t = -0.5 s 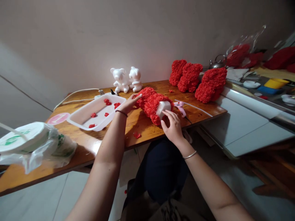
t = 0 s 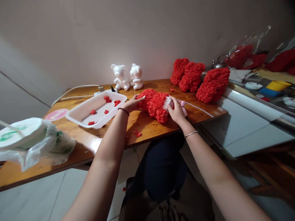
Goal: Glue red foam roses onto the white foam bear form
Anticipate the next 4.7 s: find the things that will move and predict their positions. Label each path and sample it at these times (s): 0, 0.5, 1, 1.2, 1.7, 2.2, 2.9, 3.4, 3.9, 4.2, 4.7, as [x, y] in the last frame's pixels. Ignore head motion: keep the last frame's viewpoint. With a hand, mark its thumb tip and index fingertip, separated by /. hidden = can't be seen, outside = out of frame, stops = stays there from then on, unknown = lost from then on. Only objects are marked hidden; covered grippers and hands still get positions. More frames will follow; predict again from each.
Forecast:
foam bear covered in red roses: [154, 104] [148, 97] stops
pink hot glue gun: [183, 107] [183, 107] [183, 107] [183, 105] [184, 101] [166, 117] [162, 118] [162, 118] [165, 115] [168, 113] [172, 111]
left hand: [146, 97]/[144, 97] [136, 88]/[137, 86] [144, 94]/[140, 85] stops
right hand: [167, 104]/[168, 97] [162, 109]/[164, 106] [166, 111]/[168, 107] unknown

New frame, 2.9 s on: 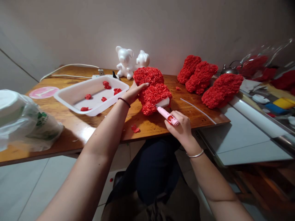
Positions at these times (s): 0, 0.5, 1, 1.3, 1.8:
pink hot glue gun: [168, 117] [168, 116] [172, 114] [175, 112] [181, 111]
right hand: [169, 119]/[171, 122] [169, 119]/[171, 123] [173, 117]/[175, 121] [176, 116]/[178, 120] [180, 115]/[183, 119]

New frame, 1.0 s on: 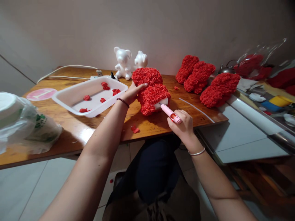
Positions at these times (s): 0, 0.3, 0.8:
pink hot glue gun: [171, 114] [174, 112] [179, 110]
right hand: [172, 117]/[174, 121] [175, 115]/[177, 120] [179, 114]/[182, 118]

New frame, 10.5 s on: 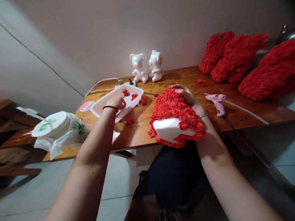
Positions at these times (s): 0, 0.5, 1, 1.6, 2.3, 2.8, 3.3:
red foam rose: hidden hidden [160, 112] [175, 119] [179, 118] [177, 119] [178, 122]
right hand: [172, 92]/[170, 90] [172, 91]/[170, 88] [170, 91]/[170, 88] [167, 90]/[170, 87] [166, 89]/[169, 88] [171, 93]/[172, 90] [166, 86]/[164, 86]

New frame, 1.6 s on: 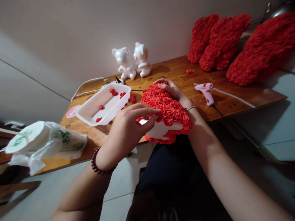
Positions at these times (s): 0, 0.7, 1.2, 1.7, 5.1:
left hand: [157, 117]/[161, 113] [161, 116]/[164, 115] [157, 113]/[162, 118] [157, 117]/[164, 122] [163, 112]/[165, 116]

